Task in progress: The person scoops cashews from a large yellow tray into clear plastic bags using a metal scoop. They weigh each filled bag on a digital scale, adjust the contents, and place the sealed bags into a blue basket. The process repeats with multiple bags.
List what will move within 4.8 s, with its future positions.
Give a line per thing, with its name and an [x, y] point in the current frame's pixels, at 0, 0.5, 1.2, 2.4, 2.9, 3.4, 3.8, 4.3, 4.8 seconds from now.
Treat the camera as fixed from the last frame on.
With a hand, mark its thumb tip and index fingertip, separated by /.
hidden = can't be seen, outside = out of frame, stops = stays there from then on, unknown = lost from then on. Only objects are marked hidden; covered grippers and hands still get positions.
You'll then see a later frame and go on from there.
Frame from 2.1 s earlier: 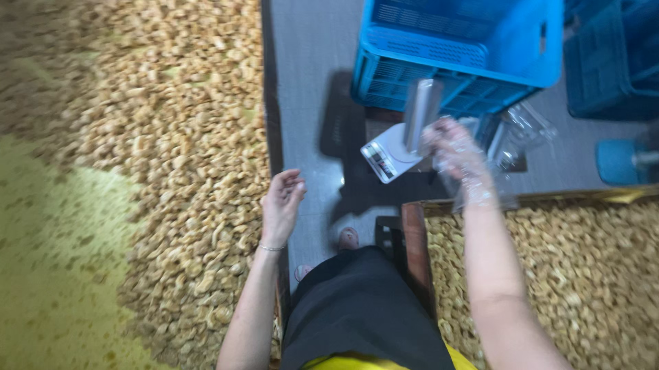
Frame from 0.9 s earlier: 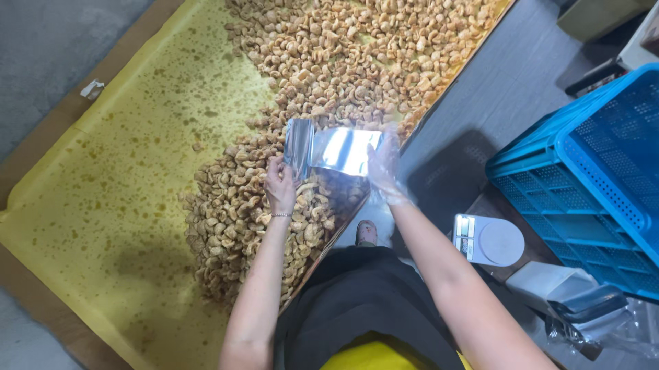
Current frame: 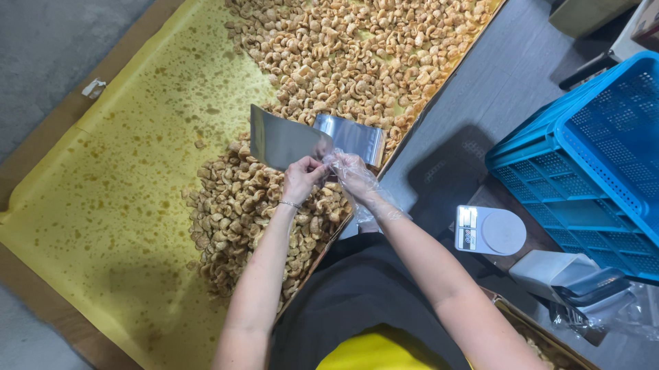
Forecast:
clear plastic stand-up bag: [288, 141] [298, 155] [253, 168] [271, 175] [274, 167] [285, 156] [281, 153] [238, 157] [211, 178]
left hand: [325, 167]/[321, 169] [313, 178]/[317, 167] [271, 201]/[253, 178] [225, 185]/[226, 189] [233, 179]/[232, 183] [241, 176]/[240, 174] [275, 161]/[283, 150] [234, 171]/[227, 144] [203, 193]/[193, 166]
right hand: [329, 159]/[324, 166] [318, 171]/[316, 177] [267, 169]/[269, 167] [310, 158]/[304, 159] [305, 155]/[299, 152] [325, 147]/[312, 145] [294, 150]/[279, 138] [275, 176]/[275, 147] [262, 217]/[250, 184]

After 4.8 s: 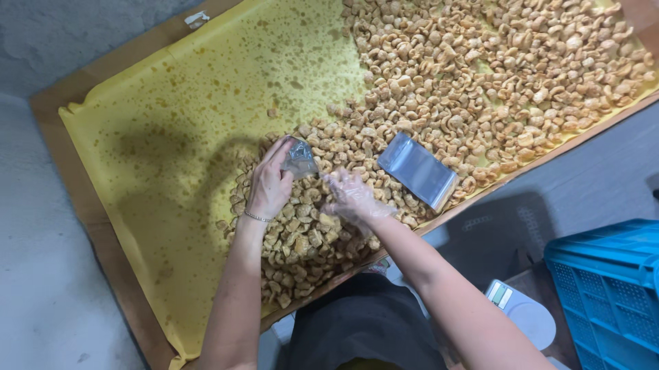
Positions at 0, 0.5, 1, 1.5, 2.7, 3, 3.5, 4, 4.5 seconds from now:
clear plastic stand-up bag: [299, 158] [299, 162] [344, 151] [347, 149] [325, 165] [323, 168] [353, 166] [360, 158] [357, 149]
handful of cashews: hidden hidden [375, 128] [359, 134] hidden hidden hidden hidden hidden
handful of cashews: hidden hidden hidden hidden hidden hidden [386, 148] [378, 148] [362, 146]
left hand: [285, 170]/[288, 140] [286, 173]/[289, 141] [353, 167]/[331, 138] [355, 168]/[334, 133] [320, 182]/[317, 149] [318, 187]/[317, 148] [353, 183]/[337, 145] [368, 178]/[350, 137] [356, 164]/[342, 130]
right hand: [323, 210]/[325, 172] [342, 196]/[332, 171] [391, 119]/[386, 91] [379, 115]/[374, 103] [347, 201]/[355, 173] [352, 205]/[355, 177] [403, 145]/[396, 116] [409, 109]/[400, 92] [391, 100]/[387, 93]

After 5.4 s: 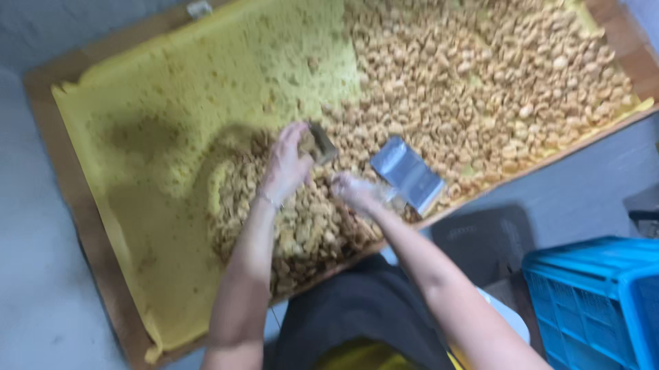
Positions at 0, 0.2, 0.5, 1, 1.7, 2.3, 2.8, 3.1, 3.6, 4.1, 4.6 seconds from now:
clear plastic stand-up bag: [317, 145] [317, 149] [300, 159] [306, 166] [347, 158] [343, 158] [341, 166] [333, 167] [321, 172] [325, 171] [326, 170]
left hand: [309, 165]/[308, 131] [303, 161]/[302, 128] [291, 175]/[286, 142] [297, 181]/[290, 145] [349, 170]/[338, 141] [334, 176]/[334, 145] [328, 173]/[330, 143] [321, 174]/[322, 143] [308, 183]/[309, 150] [314, 184]/[317, 151] [322, 176]/[326, 150]
right hand: [334, 191]/[333, 183] [300, 196]/[305, 176] [310, 215]/[306, 181] [337, 173]/[338, 153] [355, 150]/[361, 139] [364, 138]/[366, 130] [371, 143]/[372, 134] [365, 164]/[364, 160] [337, 206]/[332, 185] [360, 159]/[361, 143] [348, 171]/[335, 158]

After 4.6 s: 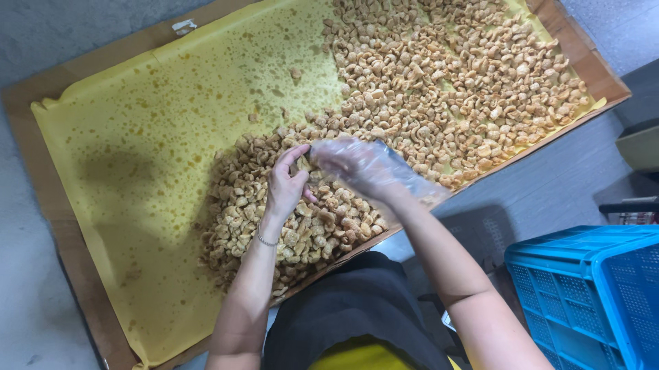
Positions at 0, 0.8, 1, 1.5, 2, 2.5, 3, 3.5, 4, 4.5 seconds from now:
clear plastic stand-up bag: [309, 168] [300, 186] [299, 187] [305, 156] [313, 153] [337, 149] [514, 208] [614, 365] outside outside
left hand: [305, 173]/[307, 148] [286, 188]/[292, 166] [285, 189]/[290, 170] [293, 162]/[299, 136] [303, 158]/[304, 136] [318, 143]/[324, 123] [496, 201]/[516, 187] [602, 351]/[629, 359] outside outside
right hand: [330, 166]/[317, 153] [310, 183]/[298, 175] [307, 179]/[296, 179] [313, 160]/[314, 144] [306, 157]/[318, 144] [370, 155]/[366, 140] [538, 207]/[535, 206] outside [500, 344]/[516, 346] [475, 341]/[501, 339]

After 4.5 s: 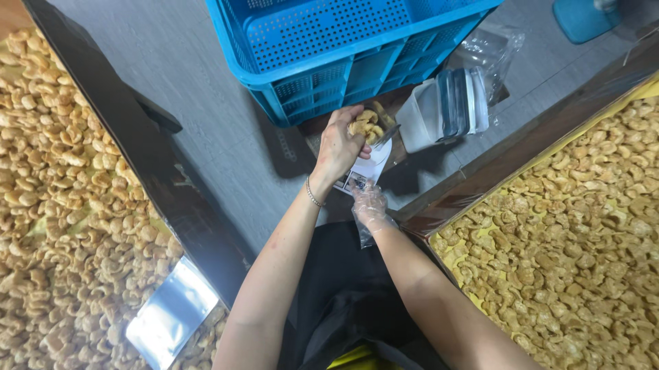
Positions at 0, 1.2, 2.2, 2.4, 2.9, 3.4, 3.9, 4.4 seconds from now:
clear plastic stand-up bag: [372, 126] [355, 134] [354, 133] [354, 133] [354, 133] [365, 136] [353, 133] [390, 97]
left hand: [358, 136]/[363, 108] [343, 138]/[348, 117] [339, 128]/[335, 109] [329, 218]/[323, 207] [337, 166]/[334, 145] [363, 132]/[363, 114] [348, 150]/[353, 133] [367, 56]/[353, 61]
right hand: [358, 203]/[350, 179] [421, 148]/[426, 128] [395, 145]/[397, 129] [399, 137]/[401, 121] [393, 139]/[394, 123] [401, 134]/[401, 121] [396, 150]/[393, 140] [435, 145]/[417, 139]

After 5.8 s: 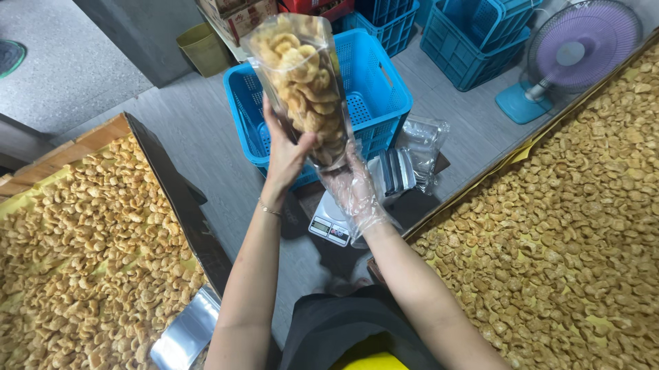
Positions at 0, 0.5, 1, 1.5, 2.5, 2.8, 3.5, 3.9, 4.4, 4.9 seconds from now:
clear plastic stand-up bag: [303, 90] [272, 143] [247, 175] [244, 177] [226, 158] [236, 169] [221, 228] [186, 296] outside outside
left hand: [317, 133]/[265, 93] [291, 172]/[243, 140] [230, 168]/[192, 140] [212, 160]/[203, 160] [204, 187]/[165, 156] [170, 133]/[184, 139] [183, 234]/[184, 222] [150, 324]/[150, 302] outside outside
right hand: [351, 146]/[334, 137] [321, 173]/[301, 169] [301, 188]/[285, 183] [298, 187]/[274, 179] [288, 174]/[264, 173] [299, 177]/[281, 174] [274, 212]/[255, 211] [234, 263]/[218, 272] [189, 344]/[185, 351] outside

